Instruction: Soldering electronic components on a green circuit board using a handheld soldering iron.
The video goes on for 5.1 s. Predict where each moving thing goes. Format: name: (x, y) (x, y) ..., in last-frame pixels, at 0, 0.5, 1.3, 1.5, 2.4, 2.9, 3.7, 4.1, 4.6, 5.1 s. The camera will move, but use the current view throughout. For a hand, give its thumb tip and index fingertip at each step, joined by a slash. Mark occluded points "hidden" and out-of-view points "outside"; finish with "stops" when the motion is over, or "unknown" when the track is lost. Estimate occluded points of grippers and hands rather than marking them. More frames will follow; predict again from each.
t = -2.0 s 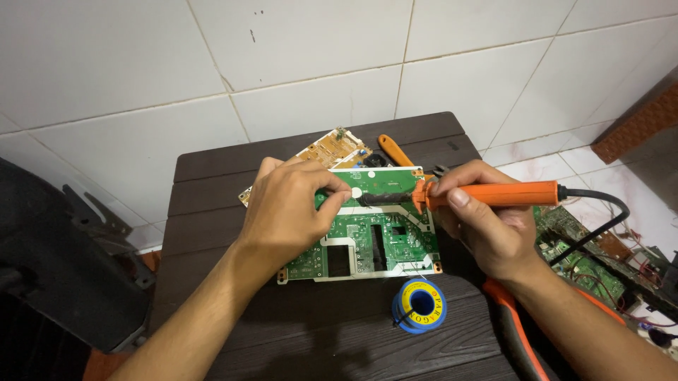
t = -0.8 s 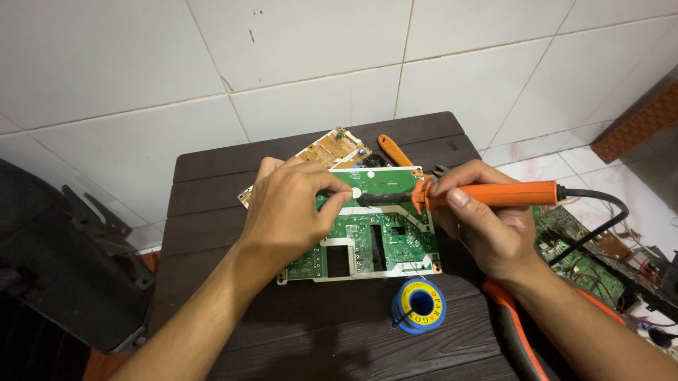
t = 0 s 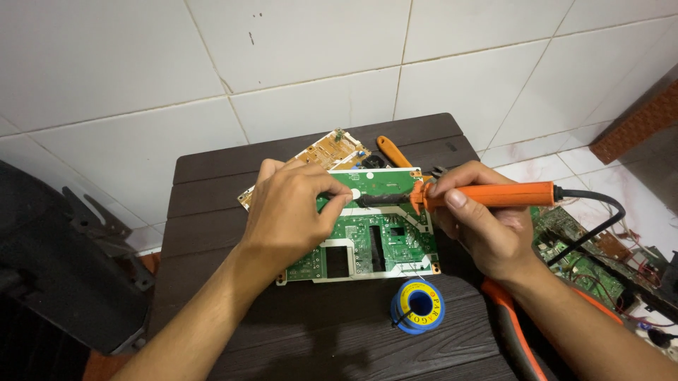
orange soldering iron: (471, 196) (471, 196) (471, 196) (472, 196) (470, 196) (473, 195) (495, 186) (490, 187) (477, 195) (471, 197)
left hand: (344, 199)/(347, 200) (341, 198)/(344, 198) (345, 200)/(346, 200) (344, 200)/(346, 198) (343, 196)/(347, 197) (320, 228)/(341, 214) (341, 240)/(349, 236) stops
right hand: (452, 195)/(435, 193) (451, 195)/(434, 193) (451, 196)/(434, 194) (451, 196)/(434, 192) (450, 197)/(434, 194) (452, 193)/(435, 193) (476, 181)/(458, 174) (470, 181)/(452, 177) (455, 195)/(437, 192) (453, 199)/(434, 195)

